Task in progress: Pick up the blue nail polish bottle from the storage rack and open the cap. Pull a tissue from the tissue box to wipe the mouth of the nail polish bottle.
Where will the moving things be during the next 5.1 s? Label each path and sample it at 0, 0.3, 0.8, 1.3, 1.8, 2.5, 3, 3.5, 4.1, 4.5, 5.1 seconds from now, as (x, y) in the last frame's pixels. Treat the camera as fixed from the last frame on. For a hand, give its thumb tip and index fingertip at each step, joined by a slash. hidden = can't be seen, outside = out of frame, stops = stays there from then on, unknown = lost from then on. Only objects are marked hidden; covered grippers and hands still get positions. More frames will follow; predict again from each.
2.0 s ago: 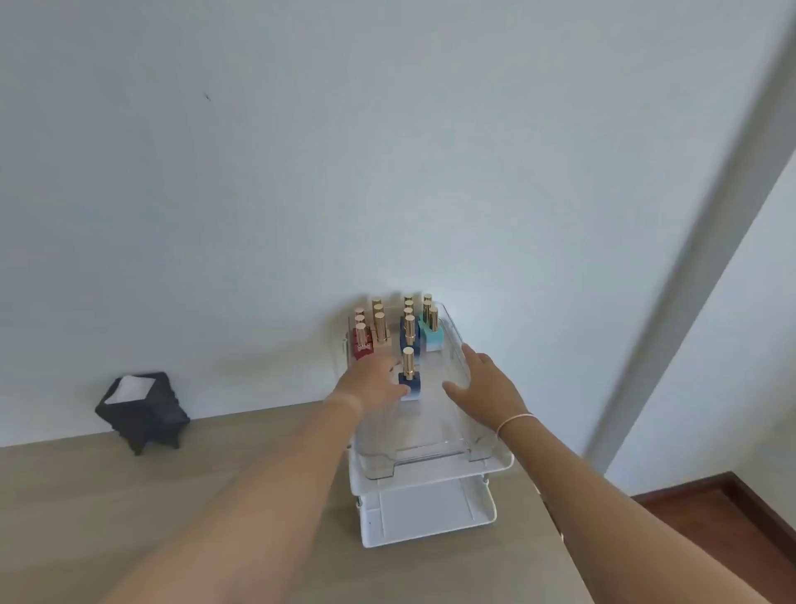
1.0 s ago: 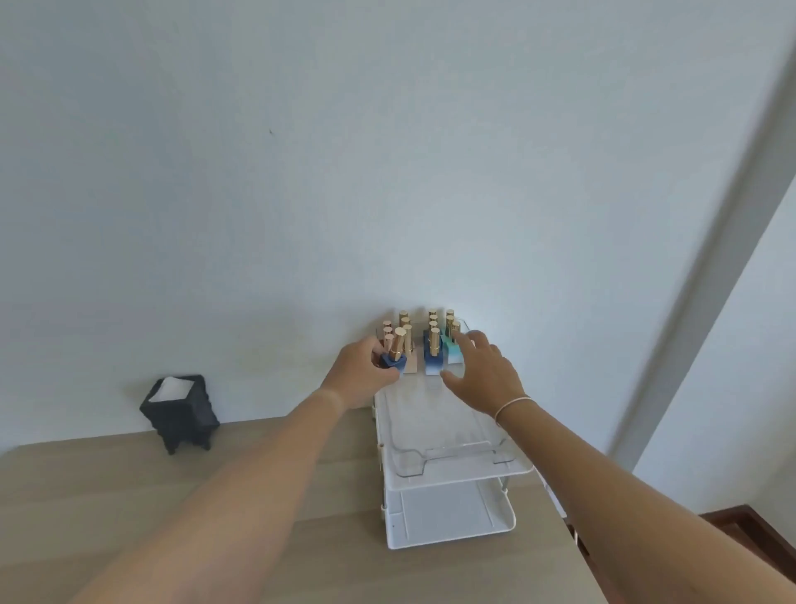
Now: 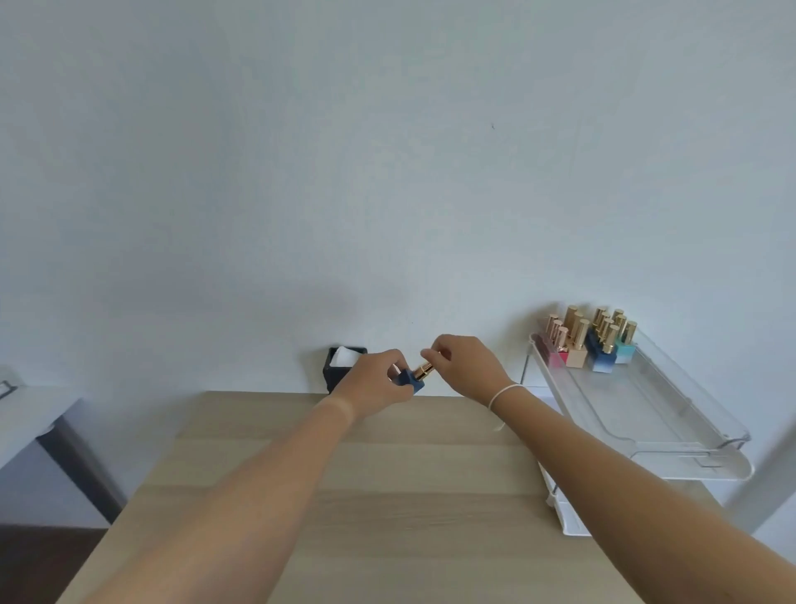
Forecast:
blue nail polish bottle: (409, 380) (395, 382) (394, 386) (396, 386) (396, 387) (390, 390) (374, 428) (368, 444) (368, 445) (363, 441) (309, 420)
gold nail polish cap with brush: (424, 369) (411, 371) (412, 371) (426, 365) (435, 361) (435, 360) (441, 413) (430, 431) (430, 436) stops
left hand: (415, 388)/(407, 381) (401, 391)/(394, 384) (397, 395)/(394, 387) (404, 393)/(396, 388) (403, 395)/(396, 389) (394, 398)/(389, 392) (380, 436)/(370, 433) (371, 452)/(365, 448) (370, 455)/(367, 449) (365, 449)/(360, 445) (316, 427)/(309, 424)
right hand: (425, 351)/(432, 363) (409, 359)/(416, 366) (415, 366)/(409, 370) (428, 362)/(416, 362) (436, 353)/(430, 360) (435, 353)/(430, 360) (441, 425)/(438, 419) (428, 445)/(429, 437) (429, 449)/(428, 439) (425, 472)/(430, 455) (366, 378)/(364, 370)

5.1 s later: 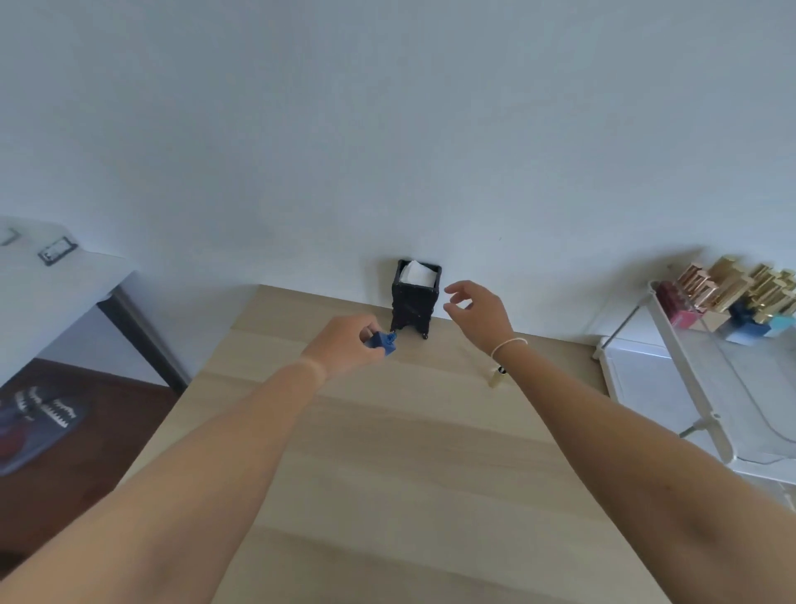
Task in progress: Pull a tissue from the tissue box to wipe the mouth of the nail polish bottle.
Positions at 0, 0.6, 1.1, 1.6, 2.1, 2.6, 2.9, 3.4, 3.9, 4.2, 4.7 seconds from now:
blue nail polish bottle: (382, 341) (365, 331) (368, 335) (366, 336) (367, 331) (361, 336) stops
left hand: (390, 351)/(381, 345) (369, 340)/(365, 333) (373, 344)/(371, 337) (370, 345)/(367, 338) (372, 341)/(369, 334) (367, 345)/(362, 339) stops
right hand: (449, 304)/(445, 295) (424, 264)/(414, 261) (422, 262)/(415, 265) (425, 265)/(422, 268) (434, 258)/(430, 259) (420, 262)/(417, 262) (423, 269)/(413, 265) (439, 253)/(426, 255) (430, 271)/(420, 278) (427, 278)/(422, 272) (430, 275)/(435, 273)

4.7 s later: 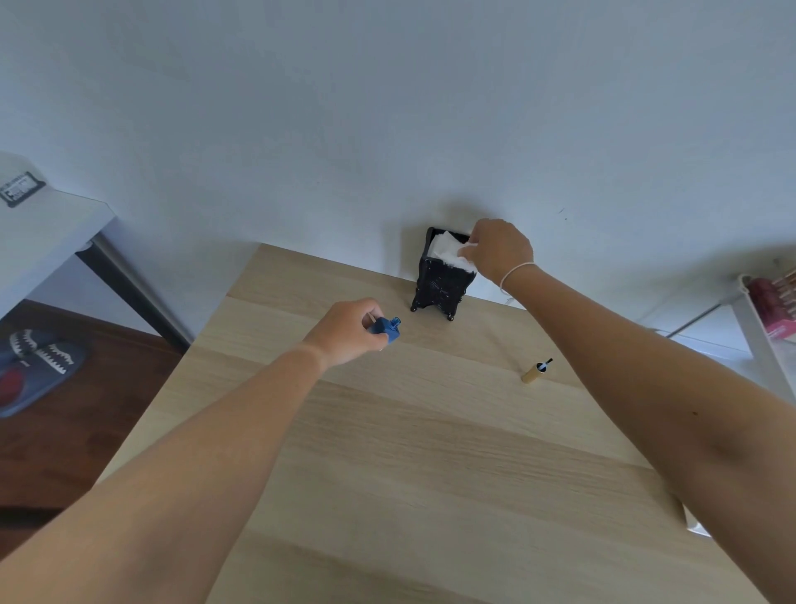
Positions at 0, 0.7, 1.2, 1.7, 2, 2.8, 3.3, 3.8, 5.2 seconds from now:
blue nail polish bottle: (386, 328) (383, 328) (384, 330) (385, 329) (385, 328) (393, 317) (439, 318) (537, 335) (597, 351)
white tissue: (450, 250) (450, 245) (449, 249) (461, 226) (448, 246) (492, 213) (542, 275) (605, 318) (633, 348)
left hand: (386, 339)/(385, 332) (385, 338)/(383, 330) (385, 340)/(383, 333) (385, 339)/(385, 332) (385, 339)/(384, 332) (391, 328)/(391, 320) (435, 331)/(431, 322) (525, 340)/(533, 330) (606, 368)/(596, 362)
right hand: (469, 249)/(474, 246) (465, 247)/(455, 230) (469, 253)/(466, 254) (476, 227)/(480, 236) (470, 242)/(470, 256) (498, 222)/(483, 216) (545, 295)/(524, 259) (621, 328)/(614, 290) (626, 349)/(628, 350)

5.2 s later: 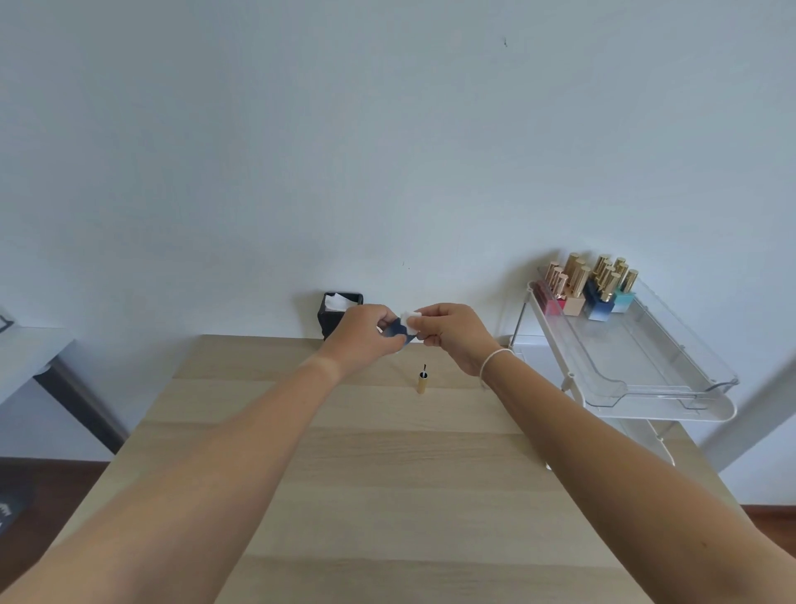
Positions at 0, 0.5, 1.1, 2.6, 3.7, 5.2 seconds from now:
blue nail polish bottle: (396, 329) (400, 333) (410, 342) (419, 338) (411, 350) (402, 345)
white tissue: (412, 321) (414, 328) (424, 334) (437, 329) (433, 345) (442, 345)
left hand: (403, 337)/(397, 336) (406, 342)/(408, 339) (413, 348)/(416, 350) (419, 339)/(428, 334) (423, 355)/(416, 347) (398, 348)/(404, 349)
right hand: (408, 323)/(410, 323) (410, 328)/(416, 330) (422, 333)/(428, 338) (435, 331)/(432, 329) (430, 341)/(431, 351) (447, 349)/(436, 357)

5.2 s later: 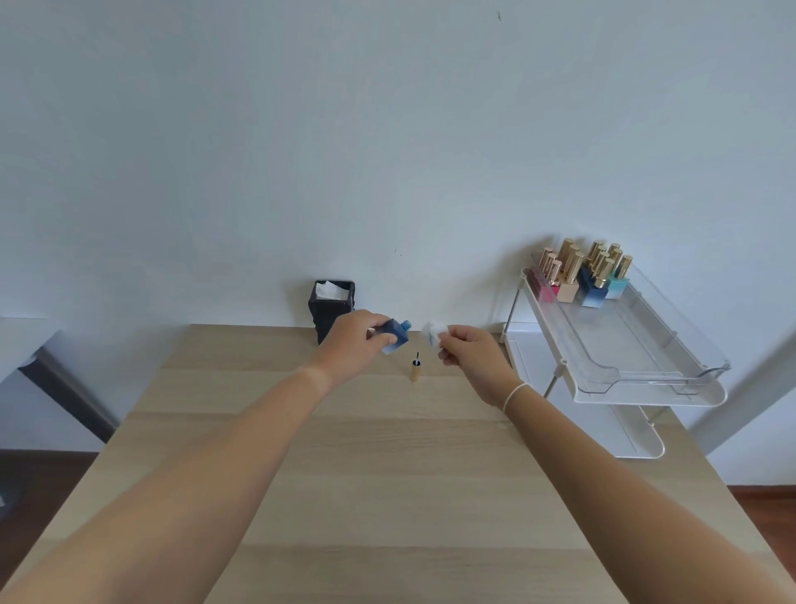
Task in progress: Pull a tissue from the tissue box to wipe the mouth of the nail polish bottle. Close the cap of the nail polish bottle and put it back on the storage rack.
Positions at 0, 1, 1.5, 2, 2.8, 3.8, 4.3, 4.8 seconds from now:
blue nail polish bottle: (393, 333) (392, 360) (380, 397) (381, 397) (384, 389) stops
gold nail polish cap with brush: (415, 369) (415, 369) (415, 369) (415, 369) (416, 365) (448, 400) (447, 390) (446, 390)
white tissue: (434, 333) (433, 367) (414, 441) (407, 441) stops
left hand: (389, 336)/(395, 337) (391, 364)/(395, 353) (380, 403)/(381, 390) (379, 401)/(380, 390) (384, 391)/(382, 379) (390, 401)/(390, 384) (391, 394)/(393, 376) (392, 393)/(395, 377)
right hand: (439, 336)/(427, 345) (432, 367)/(431, 375) (422, 441)/(419, 441) (442, 424)/(432, 426) (414, 375)/(417, 373) (449, 402)/(444, 403) (448, 392)/(440, 390) (447, 393)/(439, 390)

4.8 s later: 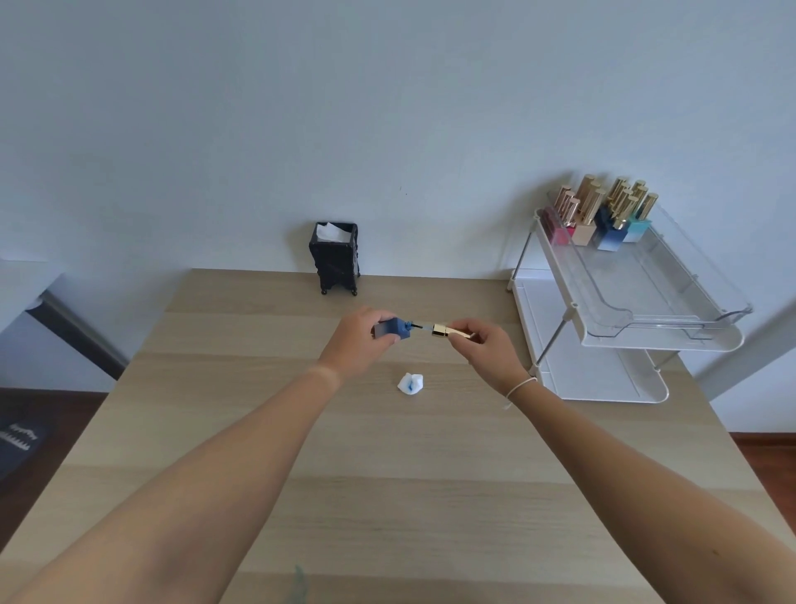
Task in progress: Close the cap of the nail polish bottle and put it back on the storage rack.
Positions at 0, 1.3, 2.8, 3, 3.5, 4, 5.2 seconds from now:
blue nail polish bottle: (393, 329) (398, 332) (398, 330) (399, 330) (400, 329) (437, 308) (627, 267)
gold nail polish cap with brush: (450, 331) (442, 331) (430, 325) (427, 326) (430, 324) (459, 293) (650, 240)
left hand: (396, 335)/(399, 320) (398, 339)/(403, 323) (404, 337)/(408, 323) (403, 337)/(407, 323) (406, 335)/(410, 323) (437, 314)/(440, 295) (609, 297)/(582, 256)
right hand: (451, 336)/(443, 332) (443, 334)/(436, 330) (435, 328)/(440, 328) (439, 317)/(448, 334) (442, 320)/(445, 322) (465, 282)/(466, 286) (638, 230)/(636, 238)

